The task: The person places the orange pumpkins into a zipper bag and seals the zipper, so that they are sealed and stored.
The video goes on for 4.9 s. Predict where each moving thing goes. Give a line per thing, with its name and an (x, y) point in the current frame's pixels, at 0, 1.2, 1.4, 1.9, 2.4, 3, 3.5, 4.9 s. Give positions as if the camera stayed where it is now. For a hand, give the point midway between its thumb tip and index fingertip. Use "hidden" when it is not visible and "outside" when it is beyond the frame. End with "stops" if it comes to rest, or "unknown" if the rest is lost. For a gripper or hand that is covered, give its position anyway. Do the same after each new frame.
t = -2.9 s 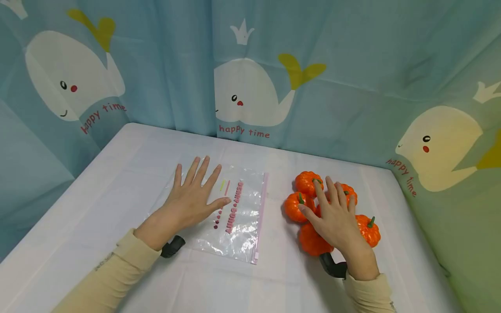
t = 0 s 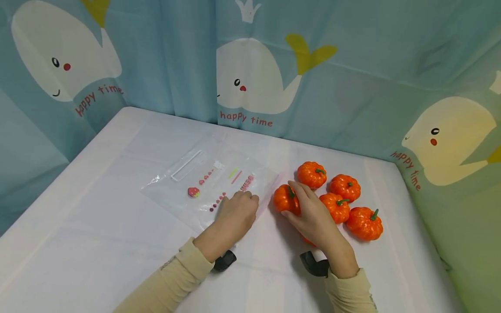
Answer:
small orange pumpkin: (287, 199) (273, 198) (272, 195) (269, 196) (268, 196) (265, 195) (264, 192) (260, 190)
left hand: (251, 211) (252, 197) (252, 196) (257, 194) (252, 193) stops
right hand: (285, 199) (273, 201) (275, 200) (269, 211) (266, 216) (262, 216) (262, 213) (257, 222)

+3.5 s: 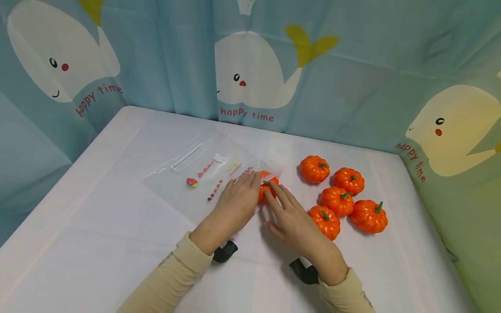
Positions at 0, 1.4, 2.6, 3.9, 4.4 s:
small orange pumpkin: (266, 188) (263, 187) (263, 179) (257, 172) (257, 172)
small orange pumpkin: (323, 223) (323, 223) (323, 223) (319, 220) (302, 209)
right hand: (265, 209) (260, 218) (257, 217) (305, 223) (292, 214)

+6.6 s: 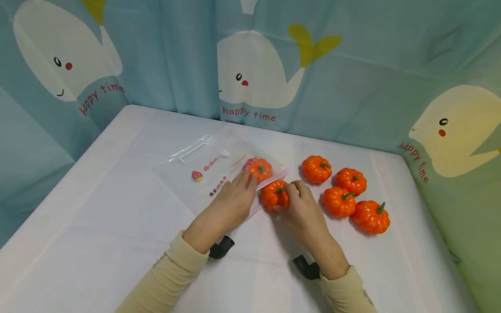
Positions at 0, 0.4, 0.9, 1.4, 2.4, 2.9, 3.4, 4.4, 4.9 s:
small orange pumpkin: (276, 197) (273, 194) (266, 194) (262, 195) (265, 185) (265, 188) (265, 182) stops
right hand: (280, 202) (276, 204) (270, 202) (265, 215) (267, 207) (261, 216) (262, 213) (295, 200) (321, 195)

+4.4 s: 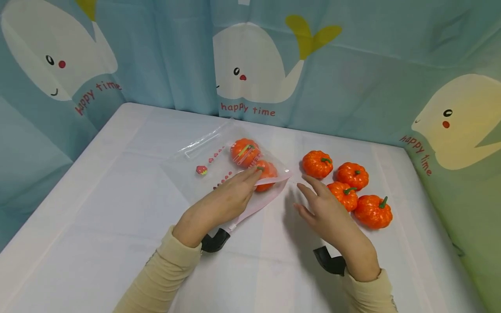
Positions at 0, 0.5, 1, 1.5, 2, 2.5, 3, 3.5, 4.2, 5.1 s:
small orange pumpkin: (341, 197) (341, 197) (339, 197) (338, 196) (332, 194) (330, 195) (324, 198) (317, 195) (291, 199) (276, 203)
right hand: (296, 197) (322, 191) (333, 191) (331, 195) (328, 193) (321, 194) (316, 196) (309, 195) (285, 200) (269, 207)

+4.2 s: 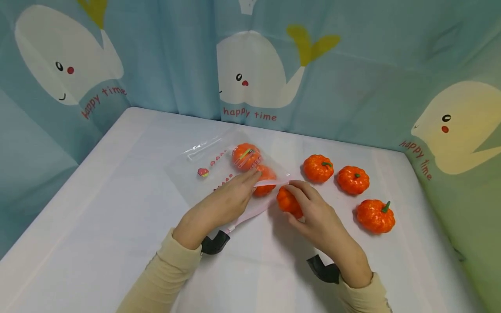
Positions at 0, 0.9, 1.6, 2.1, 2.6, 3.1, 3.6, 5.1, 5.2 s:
small orange pumpkin: (292, 201) (277, 205) (275, 203) (273, 203) (270, 206) (268, 201) (265, 200) (265, 189) (265, 190)
right hand: (286, 203) (270, 209) (269, 208) (268, 209) (273, 215) (274, 207) (261, 221) (262, 210) (262, 210)

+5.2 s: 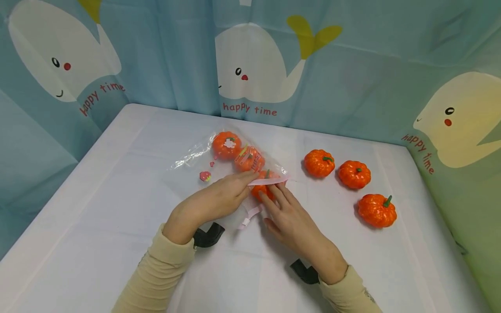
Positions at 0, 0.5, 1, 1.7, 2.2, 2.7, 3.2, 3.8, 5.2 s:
small orange pumpkin: (265, 186) (261, 187) (263, 185) (258, 183) (260, 176) stops
left hand: (258, 183) (245, 175) (236, 187) (236, 182) (238, 185) (248, 184) (254, 183) (257, 180) (241, 194)
right hand: (263, 207) (261, 213) (264, 209) (259, 215) (262, 210) (265, 213) (293, 202) (330, 190) (362, 204)

